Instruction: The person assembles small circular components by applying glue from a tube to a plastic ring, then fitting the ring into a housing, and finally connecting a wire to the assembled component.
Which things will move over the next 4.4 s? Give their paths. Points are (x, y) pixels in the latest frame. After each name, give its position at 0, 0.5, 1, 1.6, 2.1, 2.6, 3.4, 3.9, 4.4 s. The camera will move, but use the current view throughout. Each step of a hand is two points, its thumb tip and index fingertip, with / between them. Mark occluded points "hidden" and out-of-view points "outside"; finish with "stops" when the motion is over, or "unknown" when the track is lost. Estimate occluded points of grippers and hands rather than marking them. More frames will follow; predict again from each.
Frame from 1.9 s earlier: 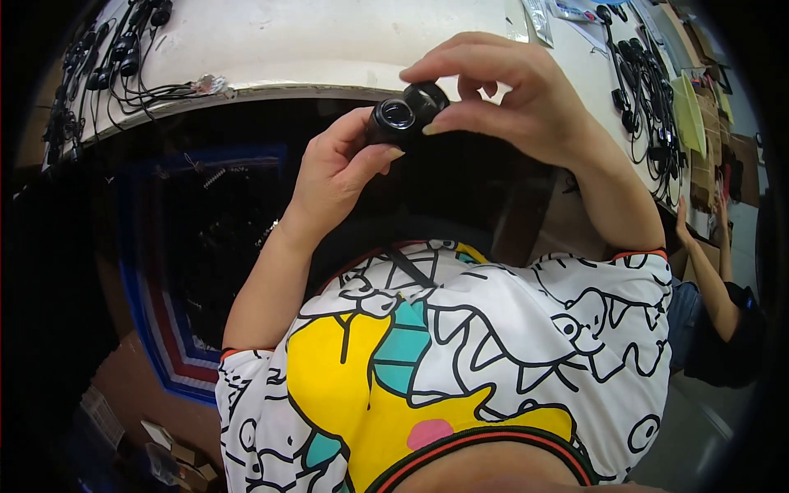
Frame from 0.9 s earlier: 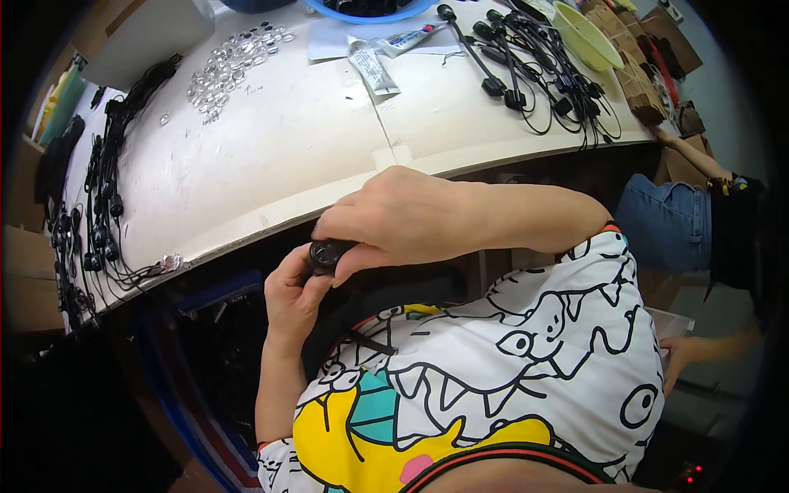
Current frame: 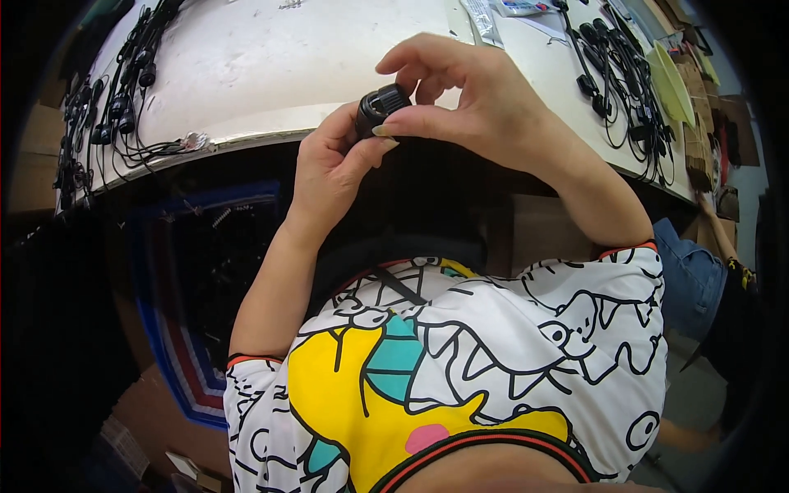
black gooseneck lamp with wire: (371, 116) (354, 119) (366, 151) (371, 155) (393, 133) (420, 102) (494, 1) hidden hidden
black plastic ring cap: (388, 100) (403, 78) (378, 145) (385, 152) (415, 116) (468, 80) hidden hidden hidden
left hand: (388, 140)/(386, 114) (363, 141)/(367, 116) (377, 172)/(383, 145) (382, 177)/(388, 156) (399, 156)/(407, 133) (432, 120)/(435, 104) (212, 80)/(291, 14) (375, 94)/(403, 64) (371, 77)/(383, 55)
right hand: (396, 119)/(396, 85) (410, 99)/(397, 63) (389, 155)/(369, 122) (401, 169)/(376, 126) (415, 131)/(453, 99) (491, 110)/(501, 87) (610, 164)/(584, 181) unknown

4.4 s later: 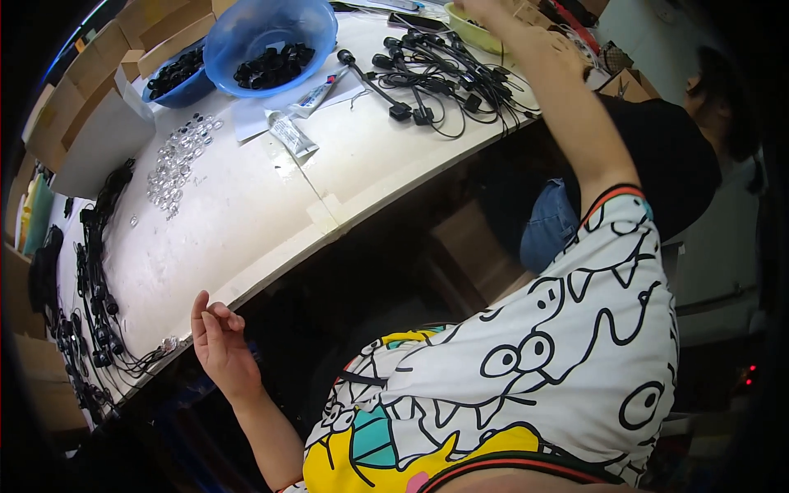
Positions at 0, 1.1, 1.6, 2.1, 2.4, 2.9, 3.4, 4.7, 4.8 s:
black gooseneck lamp with wired LED: hidden hidden hidden (199, 427) (208, 392) (189, 416) (165, 461) (265, 355) (269, 356)
left hand: (203, 317)/(204, 293) (79, 332)/(78, 336) unknown
right hand: outside/(462, 2) (177, 285)/(174, 284) (175, 270)/(164, 262) (232, 402)/(216, 387) (262, 387)/(270, 387) (300, 379)/(284, 367) (311, 356)/(305, 351) (275, 357)/(281, 355) (275, 356)/(279, 353)

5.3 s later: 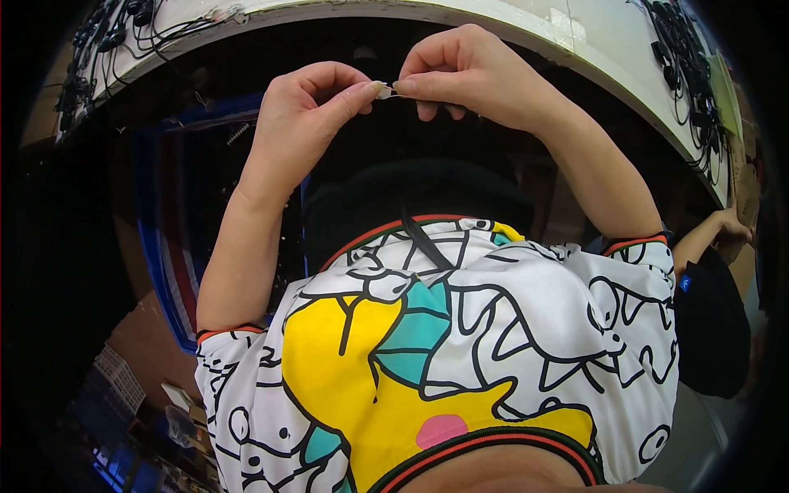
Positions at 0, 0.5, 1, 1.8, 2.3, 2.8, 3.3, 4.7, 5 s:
black gooseneck lamp with wired LED: (388, 91) (386, 76) (392, 80) (383, 66) (389, 35) outside outside (381, 24) (390, 28)
white glue tube: outside outside outside outside outside outside outside (447, 79) (456, 87)
left hand: (373, 89)/(374, 89) (371, 77)/(380, 78) (383, 93)/(386, 80) (375, 65)/(376, 79) (393, 72)/(388, 49) (472, 8)/outside outside (452, 29)/(439, 7) (457, 32)/(446, 11)
right hand: (405, 86)/(411, 95) (404, 72)/(398, 80) (415, 77)/(407, 67) (415, 82)/(405, 72) (411, 36)/(403, 32) (544, 46)/(547, 43) unknown

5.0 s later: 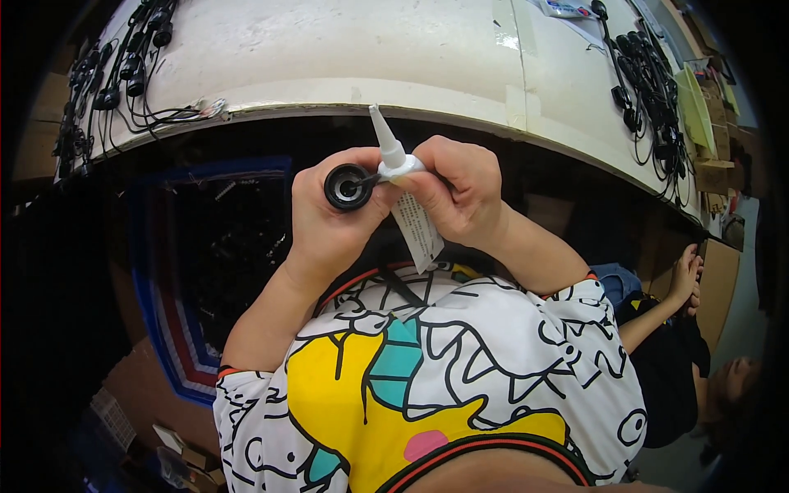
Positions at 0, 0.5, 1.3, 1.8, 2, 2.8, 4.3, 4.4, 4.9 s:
black gooseneck lamp with wired LED: (349, 187) (341, 187) (381, 214) (380, 207) (369, 182) (362, 191) (394, 81) (391, 87) (315, 147)
white glue tube: (409, 210) (404, 218) (427, 217) (425, 218) (452, 205) (481, 211) (528, 22) stops
left hand: (402, 186)/(393, 162) (389, 191)/(384, 168) (413, 214)/(417, 181) (414, 212)/(412, 186) (422, 203)/(415, 169) (402, 204)/(400, 175) (424, 97)/(394, 37) (426, 113)/(390, 36) (322, 187)/(304, 96)
right hand: (399, 179)/(414, 177) (389, 179)/(410, 183) (416, 208)/(433, 195) (414, 203)/(432, 202) (438, 174)/(444, 181) (428, 178)/(411, 195) (473, 181)/(467, 175) (424, 198)/(404, 160) (357, 219)/(357, 218)

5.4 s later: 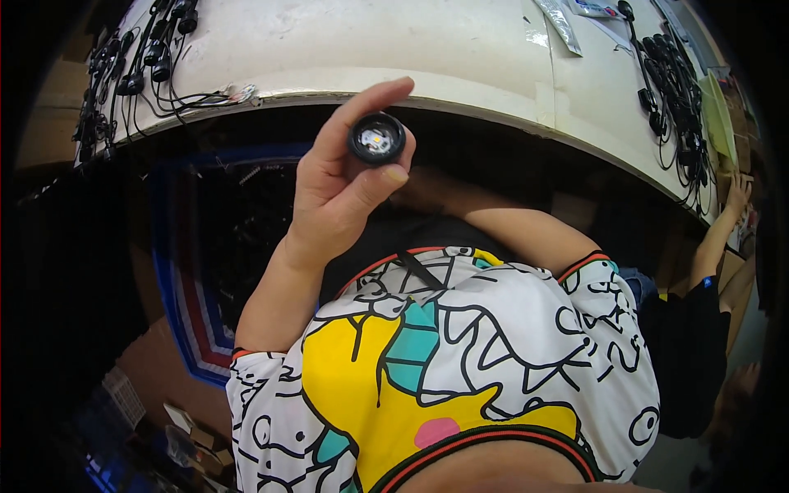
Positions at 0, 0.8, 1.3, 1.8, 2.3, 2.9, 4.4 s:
black gooseneck lamp with wired LED: (376, 139) (391, 139) (376, 96) (361, 86) (394, 110) (375, 108) (414, 65)
clear round lens: hidden hidden hidden hidden outside outside (414, 61)
left hand: (411, 175)/(399, 85) (402, 167)/(410, 110) (394, 126)/(394, 57) (379, 116)/(372, 42) (411, 129)/(423, 92) (388, 133)/(401, 109) (434, 83)/(437, 75)
right hand: (386, 203)/(387, 199) (444, 142)/(428, 137) outside outside outside (423, 8)/(424, 1) outside

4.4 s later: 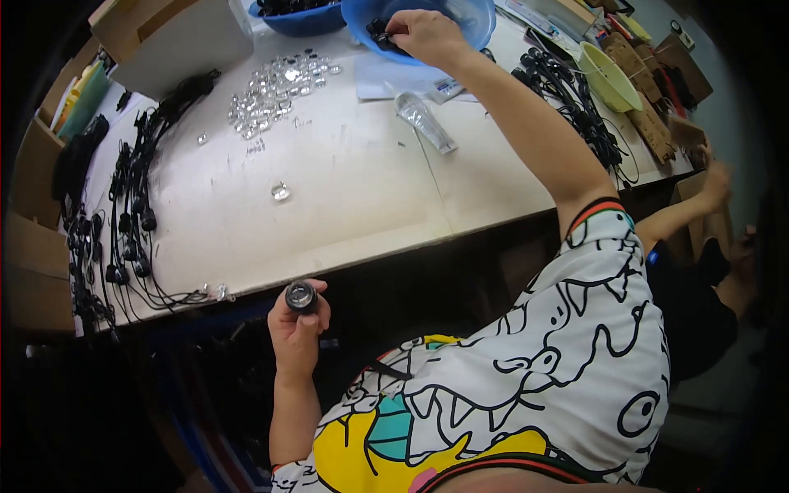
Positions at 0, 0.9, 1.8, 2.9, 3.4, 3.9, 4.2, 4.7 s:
black gooseneck lamp with wired LED: (301, 297) (339, 351) (346, 349) (261, 361) (590, 207) hidden hidden hidden
clear round lens: (300, 295) (340, 346) hidden hidden hidden hidden hidden hidden
black plastic ring cap: (385, 32) (338, 362) (350, 351) (230, 361) (550, 254) hidden hidden hidden
left hand: (312, 316)/(321, 286) (346, 365)/(348, 350) (358, 362)/(354, 345) (268, 391)/(281, 340) (337, 319)/(346, 280) (342, 298)/(345, 271) (241, 315)/(237, 294) (90, 261)/(89, 253)
right hand: (395, 36)/(391, 31) (355, 365)/(333, 353) (359, 370)/(354, 338) (378, 372)/(375, 361) unknown

